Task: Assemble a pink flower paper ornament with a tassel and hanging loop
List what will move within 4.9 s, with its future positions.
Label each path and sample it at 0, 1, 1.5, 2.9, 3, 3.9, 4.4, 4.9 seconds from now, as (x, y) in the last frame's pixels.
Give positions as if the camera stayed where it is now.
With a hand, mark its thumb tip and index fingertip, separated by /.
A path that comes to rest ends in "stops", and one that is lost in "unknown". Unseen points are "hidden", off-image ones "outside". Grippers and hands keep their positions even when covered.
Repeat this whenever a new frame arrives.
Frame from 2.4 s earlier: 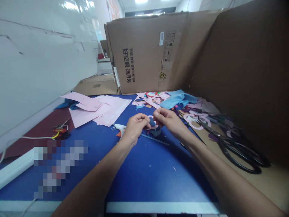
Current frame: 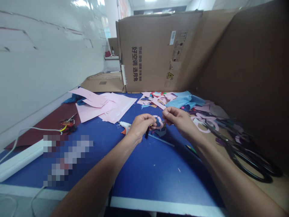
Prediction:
dark tassel with yellow bead and loop: (148, 131) (151, 122) (151, 123) (151, 133) (151, 131) (152, 131) (151, 132) (150, 128)
left hand: (156, 121)/(156, 122) (156, 122)/(157, 124) (157, 123)/(157, 125) (159, 121)/(160, 123) (159, 121)/(160, 122) (160, 120)/(161, 123) (161, 116)/(159, 122) (161, 120)/(157, 123)
right hand: (162, 111)/(164, 116) (157, 118)/(159, 118) (158, 117)/(159, 117) (158, 119)/(160, 120) (159, 119)/(160, 120) (160, 117)/(162, 118) (158, 119)/(160, 121) (158, 121)/(160, 122)

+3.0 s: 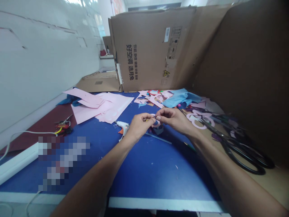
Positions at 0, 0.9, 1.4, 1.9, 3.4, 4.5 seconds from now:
dark tassel with yellow bead and loop: (148, 130) (149, 130) (148, 131) (147, 127) (140, 126) (141, 128)
small light blue fabric scrap: (158, 130) (158, 130) (158, 130) (158, 130) (158, 131) (171, 103)
left hand: (156, 119)/(156, 121) (157, 119)/(158, 121) (157, 115)/(156, 121) (157, 118)/(154, 122) (150, 115)/(149, 117) (152, 118)/(152, 120)
right hand: (155, 118)/(156, 119) (156, 115)/(158, 117) (154, 118)/(156, 120) (154, 119)/(156, 120) (165, 129)/(161, 129) (156, 115)/(156, 114)

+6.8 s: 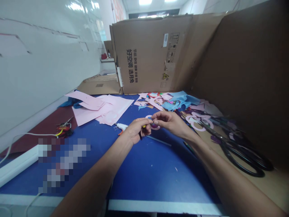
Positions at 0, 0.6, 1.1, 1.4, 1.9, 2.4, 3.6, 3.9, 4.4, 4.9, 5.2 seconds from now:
white hot glue gun: (122, 127) (122, 127) (122, 127) (122, 127) (122, 127) (122, 127) (122, 127) (122, 127) (122, 127) (122, 127) (117, 133)
dark tassel with yellow bead and loop: (142, 131) (142, 132) (142, 132) (142, 132) (142, 132) (142, 132) (144, 130) (144, 131) (143, 133) (129, 122) (104, 114)
left hand: (153, 121)/(151, 123) (153, 123)/(151, 124) (155, 122)/(152, 125) (155, 123)/(151, 125) (154, 122)/(152, 124) (154, 122)/(151, 124) (155, 116)/(154, 123) (155, 121)/(153, 125) (155, 123)/(153, 125) (136, 108)/(134, 110) (107, 99)/(104, 102)
right hand: (152, 122)/(152, 121) (152, 122)/(153, 123) (153, 121)/(155, 123) (152, 121)/(154, 123) (154, 118)/(155, 120) (152, 121)/(153, 122) (153, 119)/(156, 122) (153, 118)/(156, 122) (152, 119)/(156, 123) (150, 119)/(150, 118) (128, 139)/(121, 138)

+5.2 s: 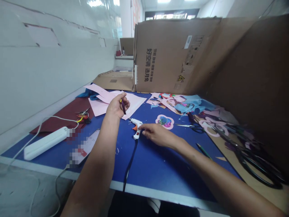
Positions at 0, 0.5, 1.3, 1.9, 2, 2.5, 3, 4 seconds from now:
white hot glue gun: (137, 124) (143, 127) (154, 124) (172, 114) (175, 115) (180, 109) (186, 113) (172, 120)
dark tassel with yellow bead and loop: (123, 107) (123, 109) (126, 110) (135, 116) (137, 117) (142, 120) (145, 130) hidden
left hand: (127, 93)/(125, 96) (126, 97)/(125, 98) (129, 98)/(127, 100) (142, 101)/(142, 103) (144, 102)/(144, 104) (151, 105)/(151, 107) (155, 119)/(156, 121) (149, 128)/(148, 132)
right hand: (144, 133)/(136, 131) (144, 136)/(143, 137) (158, 133)/(163, 132) (172, 119)/(168, 122) (176, 116)/(170, 119) (176, 113)/(172, 120) (180, 116)/(181, 125) (167, 128)/(171, 135)

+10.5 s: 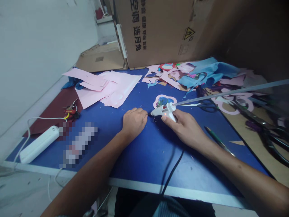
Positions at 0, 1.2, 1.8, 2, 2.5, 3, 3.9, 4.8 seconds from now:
white hot glue gun: (164, 111) (165, 110) (169, 107) (170, 106) (169, 107) stops
dark tassel with yellow bead and loop: hidden hidden (141, 117) (138, 123) (137, 125) (138, 126) (138, 120) (137, 120)
right hand: (162, 116)/(169, 123) (163, 116)/(170, 123) (166, 112)/(175, 121) (166, 111)/(174, 120) (165, 113)/(173, 122) (165, 112)/(172, 122) stops

